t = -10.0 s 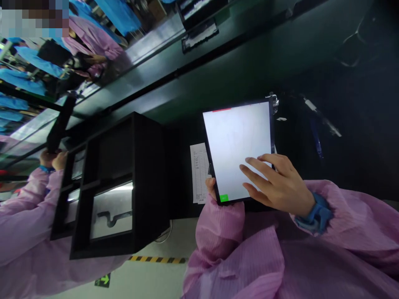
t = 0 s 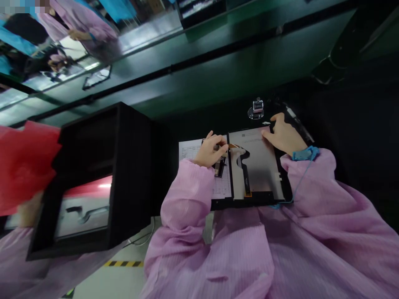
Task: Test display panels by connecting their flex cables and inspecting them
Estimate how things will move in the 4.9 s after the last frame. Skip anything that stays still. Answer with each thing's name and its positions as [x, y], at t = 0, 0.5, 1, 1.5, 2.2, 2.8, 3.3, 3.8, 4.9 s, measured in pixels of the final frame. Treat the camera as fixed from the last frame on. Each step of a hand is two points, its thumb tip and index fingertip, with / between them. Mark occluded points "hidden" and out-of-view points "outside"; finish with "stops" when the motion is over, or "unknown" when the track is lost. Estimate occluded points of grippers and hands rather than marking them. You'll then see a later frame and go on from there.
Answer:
test circuit board with orange flex cable: [218, 163] [217, 162] [214, 159] [213, 157] [212, 157] [211, 157] [211, 157] [211, 157] [215, 156]
left hand: [227, 144]/[224, 149] [230, 145]/[224, 152] [230, 147]/[227, 152] [232, 148]/[229, 153] [235, 150]/[231, 155] [235, 150]/[232, 155] [235, 150]/[232, 155] [235, 149]/[232, 155] [216, 133]/[217, 130]
right hand: [263, 133]/[270, 121] [267, 130]/[271, 125] [264, 126]/[266, 125] [237, 150]/[239, 155] [240, 152]/[239, 156] [239, 152]/[239, 155] [239, 151]/[239, 155] [239, 152]/[239, 155] [238, 142]/[237, 150]

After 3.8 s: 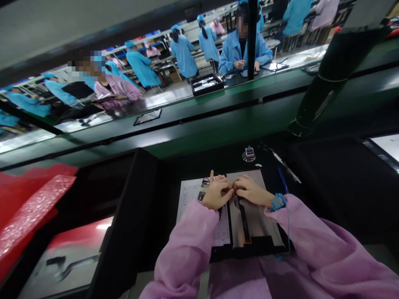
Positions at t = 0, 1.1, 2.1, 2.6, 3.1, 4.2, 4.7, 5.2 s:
left hand: [232, 189]/[230, 194] [216, 174]/[216, 172] [233, 192]/[235, 191] stops
right hand: [236, 191]/[236, 194] [235, 182]/[234, 190] [250, 170]/[247, 167] [257, 166]/[254, 165] [259, 163]/[258, 165] [260, 163]/[261, 159] [263, 163]/[266, 158] [284, 204]/[287, 205]

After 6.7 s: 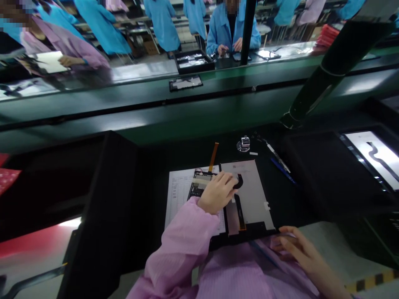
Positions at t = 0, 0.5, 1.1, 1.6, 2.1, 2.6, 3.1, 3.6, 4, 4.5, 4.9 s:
small white tape strip: [253, 153] [253, 153] [253, 153] hidden hidden hidden hidden hidden hidden [256, 151] [230, 166]
left hand: [235, 189]/[237, 184] [240, 189]/[242, 179] [239, 189]/[241, 179] [239, 188]/[241, 179] [239, 188]/[242, 179] [238, 188]/[242, 179] [239, 189]/[242, 179] [239, 188]/[242, 179] [240, 187]/[241, 178] [239, 187]/[242, 179] [225, 170]/[232, 164]
right hand: [281, 235]/[278, 232] [279, 233]/[275, 246] [261, 155]/[259, 152] [251, 152]/[251, 156] [251, 152]/[252, 157] [252, 153]/[249, 155] [252, 153]/[252, 155] [251, 151]/[247, 152] [251, 152]/[249, 153] [257, 150]/[258, 152] [234, 166]/[232, 168]

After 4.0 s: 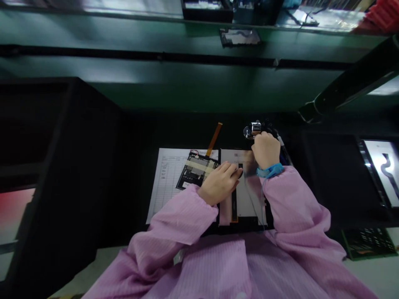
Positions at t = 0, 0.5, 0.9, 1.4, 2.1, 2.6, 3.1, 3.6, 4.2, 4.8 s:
small white tape strip: hidden [266, 142] [235, 156] [230, 160] [244, 163] [241, 169] stops
left hand: [238, 179]/[241, 169] [239, 179]/[243, 170] [229, 161]/[238, 154] [228, 159]/[228, 163] [237, 178]/[241, 172] [234, 177]/[240, 172] [235, 176]/[234, 177] [235, 176]/[237, 169] [234, 177]/[241, 169] [244, 225]/[250, 210]
right hand: [259, 142]/[255, 142] [267, 141]/[267, 144] [240, 157]/[237, 159] [234, 159]/[235, 161] [243, 166]/[247, 163] [242, 167]/[246, 165] [240, 169]/[244, 166] [246, 168]/[248, 163] [262, 152]/[259, 149] [255, 146]/[254, 146]

